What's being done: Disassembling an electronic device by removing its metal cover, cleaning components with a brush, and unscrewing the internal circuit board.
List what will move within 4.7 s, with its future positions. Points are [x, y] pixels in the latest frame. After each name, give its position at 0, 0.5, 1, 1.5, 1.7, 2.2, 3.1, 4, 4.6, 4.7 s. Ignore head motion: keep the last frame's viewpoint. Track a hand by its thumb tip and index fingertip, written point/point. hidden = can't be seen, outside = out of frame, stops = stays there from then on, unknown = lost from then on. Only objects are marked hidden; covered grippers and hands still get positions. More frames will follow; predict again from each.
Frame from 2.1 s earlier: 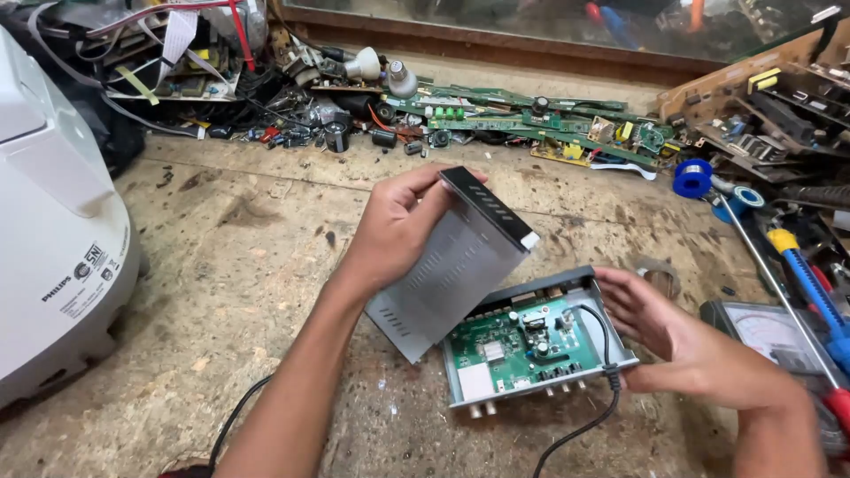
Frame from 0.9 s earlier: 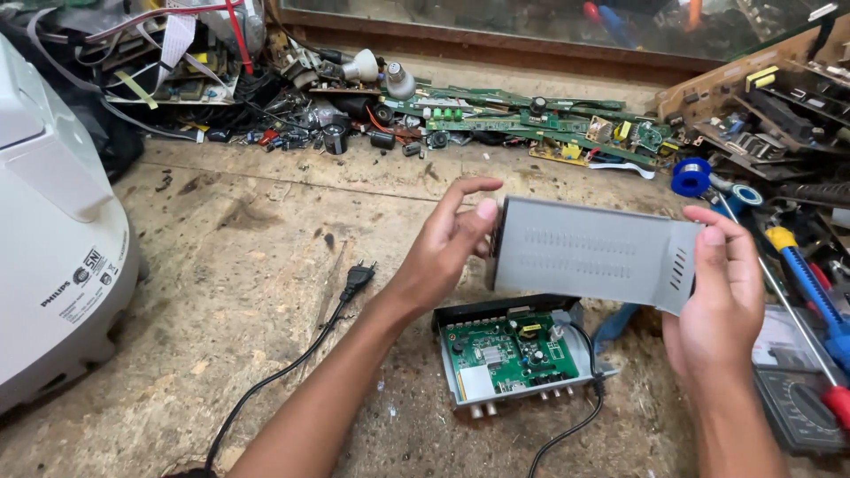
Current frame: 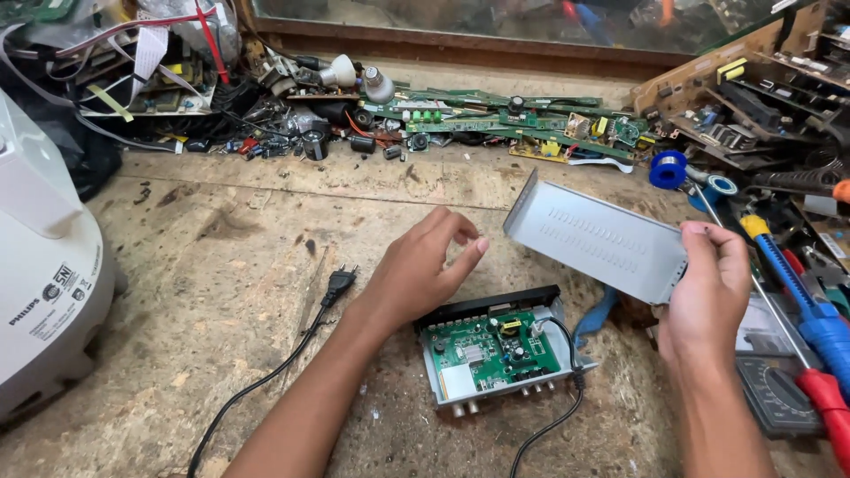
vented metal cover: [594, 239] [573, 249] [564, 244] [564, 244] [564, 244] [564, 244] [569, 246] [449, 269] [465, 277] [465, 275]
open set-top box with green circuit board: [498, 349] [499, 350] [497, 349] [506, 324] [511, 327] [522, 347] [512, 383] [512, 394] stops
blue-handled brush: [596, 316] [596, 316] [596, 316] [596, 316] [596, 316] [596, 316] [596, 316] [598, 304] [600, 267] [606, 266]
left hand: [487, 250]/[477, 241] [493, 294]/[481, 299] [499, 305]/[490, 303] [505, 277]/[497, 278] [518, 282]/[511, 280] [521, 283]/[527, 276] [503, 275]/[492, 247] [386, 183]/[517, 226] [424, 193]/[525, 215] [425, 193]/[525, 215]
right hand: [687, 229]/[689, 228] [608, 254]/[613, 244] [547, 320]/[551, 326] [562, 303]/[565, 314] [592, 268]/[590, 272] [576, 314]/[561, 298] [611, 291]/[610, 270] [600, 323]/[569, 316] [602, 257]/[600, 249] [607, 269]/[603, 263]

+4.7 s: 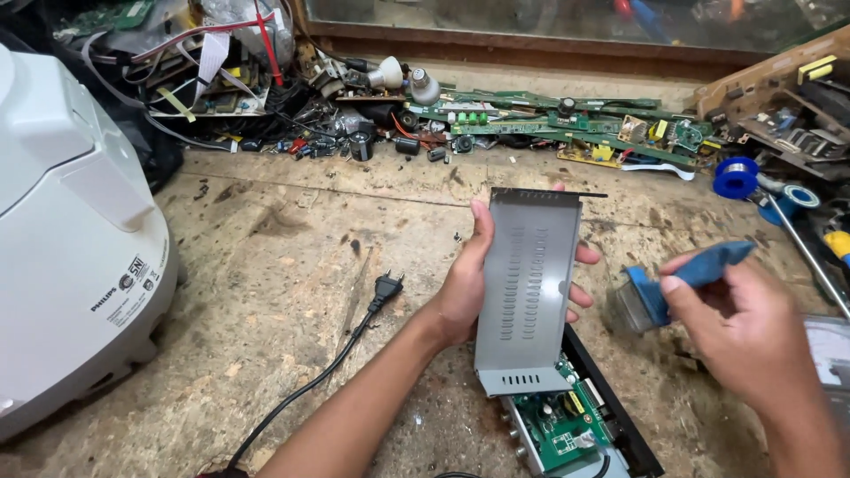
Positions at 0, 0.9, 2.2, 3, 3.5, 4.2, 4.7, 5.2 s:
vented metal cover: [527, 289] [512, 270] [502, 265] [528, 293] [512, 265] [525, 263] [516, 263] [512, 260]
blue-handled brush: [671, 283] [609, 317] [590, 319] [557, 284] [595, 266] [587, 364] [601, 340] [574, 355]
left hand: [481, 200]/[585, 226] [452, 196]/[556, 204] [444, 198]/[544, 202] [467, 199]/[568, 238] [449, 190]/[533, 160] [457, 194]/[560, 213] [453, 197]/[554, 203] [449, 193]/[549, 206]
right hand: [672, 286]/[666, 279] [615, 331]/[613, 320] [575, 346]/[599, 332] [585, 338]/[550, 322] [597, 322]/[585, 299] [596, 374]/[587, 377] [607, 348]/[595, 346] [576, 366]/[567, 357]

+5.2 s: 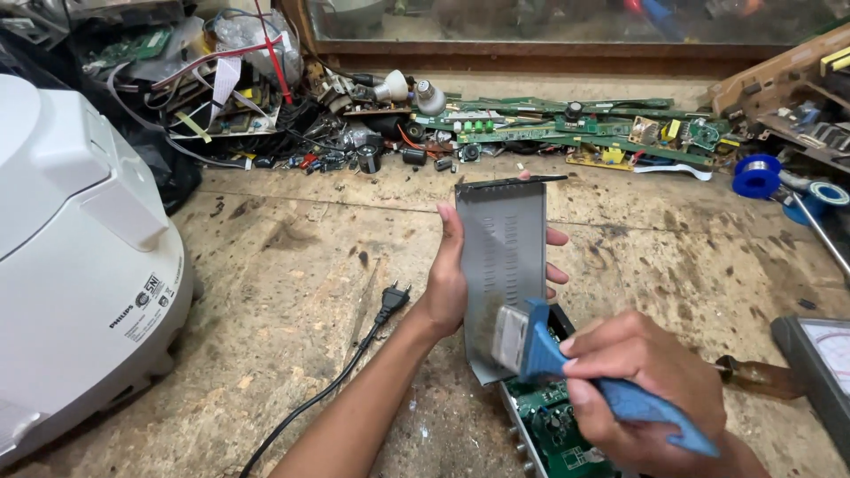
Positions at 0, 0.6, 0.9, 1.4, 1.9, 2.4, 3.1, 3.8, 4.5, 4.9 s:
vented metal cover: [503, 272] [507, 275] [507, 276] [507, 275] [503, 307] [510, 291] [500, 269] [505, 276] [510, 288] [519, 298]
blue-handled brush: [571, 368] [603, 338] [591, 337] [597, 335] [575, 307] [596, 282] [603, 322] [600, 332] [606, 290] [595, 294]
left hand: [444, 205]/[548, 215] [445, 209]/[555, 226] [447, 213]/[556, 225] [447, 214]/[556, 221] [454, 210]/[523, 211] [465, 210]/[560, 210] [444, 202]/[547, 213] [450, 205]/[555, 224] [468, 203]/[557, 194] [481, 213]/[563, 194]
right hand: [573, 379]/[565, 369] [595, 338]/[609, 343] [586, 335]/[595, 345] [591, 331]/[606, 341] [579, 358]/[582, 330] [595, 324]/[607, 300] [608, 336]/[616, 333] [607, 325]/[618, 349] [602, 332]/[600, 317] [590, 332]/[595, 311]

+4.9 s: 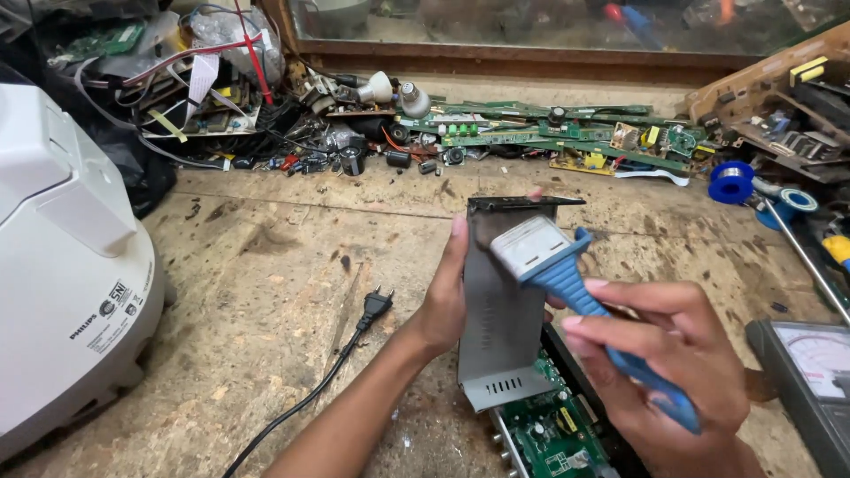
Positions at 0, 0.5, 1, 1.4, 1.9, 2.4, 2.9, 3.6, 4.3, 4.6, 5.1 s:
vented metal cover: [502, 303] [504, 280] [486, 264] [492, 244] [493, 268] [492, 250] [479, 254] [485, 248] [509, 234] [482, 254] [477, 248]
blue-handled brush: [578, 299] [601, 300] [676, 280] [555, 321] [560, 298] [529, 348] [567, 304] [527, 345] [553, 311] [576, 298] [535, 331]
left hand: [464, 217]/[546, 199] [435, 215]/[493, 218] [467, 201]/[424, 170] [463, 203]/[477, 217] [466, 205]/[477, 220] [452, 197]/[465, 216] [444, 197]/[457, 215] [442, 199]/[452, 221] [468, 227]/[485, 235] [439, 210]/[453, 228] [426, 208]/[443, 230]
right hand: [573, 338]/[577, 317] [623, 329]/[619, 324] [708, 306]/[729, 299] [578, 356]/[570, 355] [577, 348]/[572, 331] [542, 371]/[538, 354] [582, 335]/[578, 323] [532, 371]/[528, 354] [572, 358]/[567, 342] [587, 323]/[583, 314] [542, 360]/[540, 346]

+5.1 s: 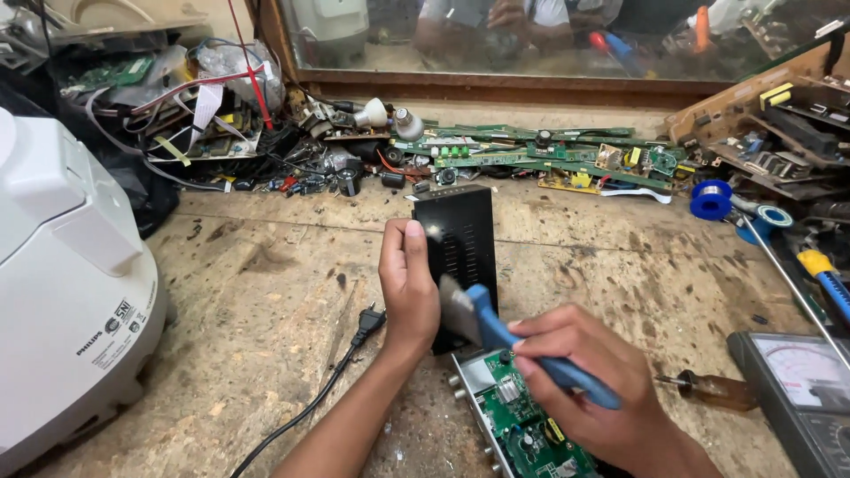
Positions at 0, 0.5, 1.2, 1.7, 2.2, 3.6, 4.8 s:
vented metal cover: [460, 263] [448, 266] [503, 240] [499, 242] [477, 233] [431, 231] [430, 228]
blue-handled brush: [511, 340] [521, 345] [667, 271] [602, 292] [522, 301] [571, 290] [570, 294]
left hand: [410, 226]/[428, 247] [413, 223]/[389, 212] [473, 260]/[483, 253] [487, 265]/[492, 273] [438, 233]/[423, 214] [401, 233]/[399, 213] [399, 226]/[382, 212]
right hand: [518, 367]/[517, 354] [527, 358]/[528, 356] [677, 297]/[704, 284] [617, 324]/[632, 308] [534, 349]/[520, 332] [576, 315]/[576, 306] [574, 312]/[574, 303]

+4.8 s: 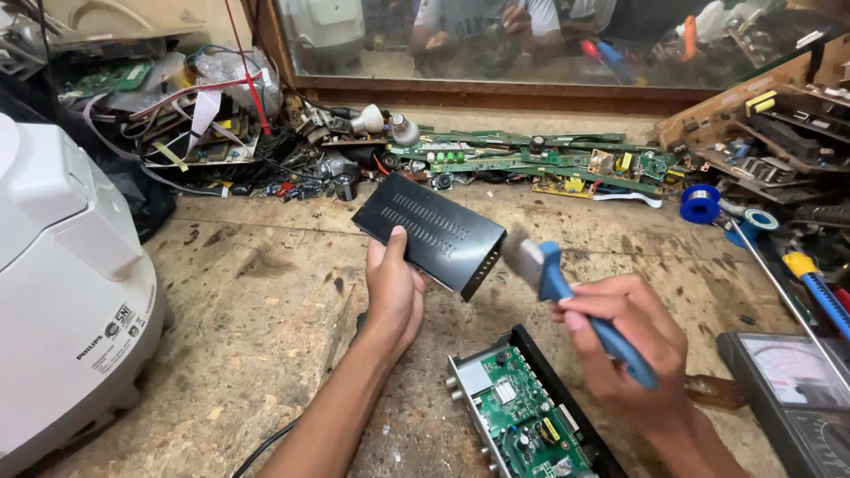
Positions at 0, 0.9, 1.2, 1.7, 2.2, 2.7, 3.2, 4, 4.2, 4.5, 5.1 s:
vented metal cover: [429, 234] [477, 233] [478, 232] [498, 229] [490, 224] [464, 237] [486, 211] [434, 218] [426, 217] [430, 215] [407, 262]
blue-handled brush: [566, 297] [575, 290] [571, 291] [583, 292] [599, 309] [623, 290] [591, 303] [546, 316] [567, 313] [570, 306] [560, 303]
left hand: [399, 232]/[382, 218] [453, 241]/[455, 215] [463, 246]/[462, 209] [494, 275]/[504, 254] [468, 264]/[487, 244] [439, 271]/[494, 244] [466, 263]/[473, 245] [397, 227]/[405, 221] [388, 222]/[394, 217] [393, 222]/[403, 210] [356, 231]/[413, 207]
right hand: [570, 315]/[569, 306] [579, 309]/[573, 298] [574, 321]/[574, 304] [591, 324]/[583, 311] [622, 338]/[620, 326] [642, 312]/[635, 306] [594, 349]/[592, 333] [554, 364]/[547, 355] [578, 345]/[569, 334] [582, 345]/[573, 332] [568, 339]/[559, 326]

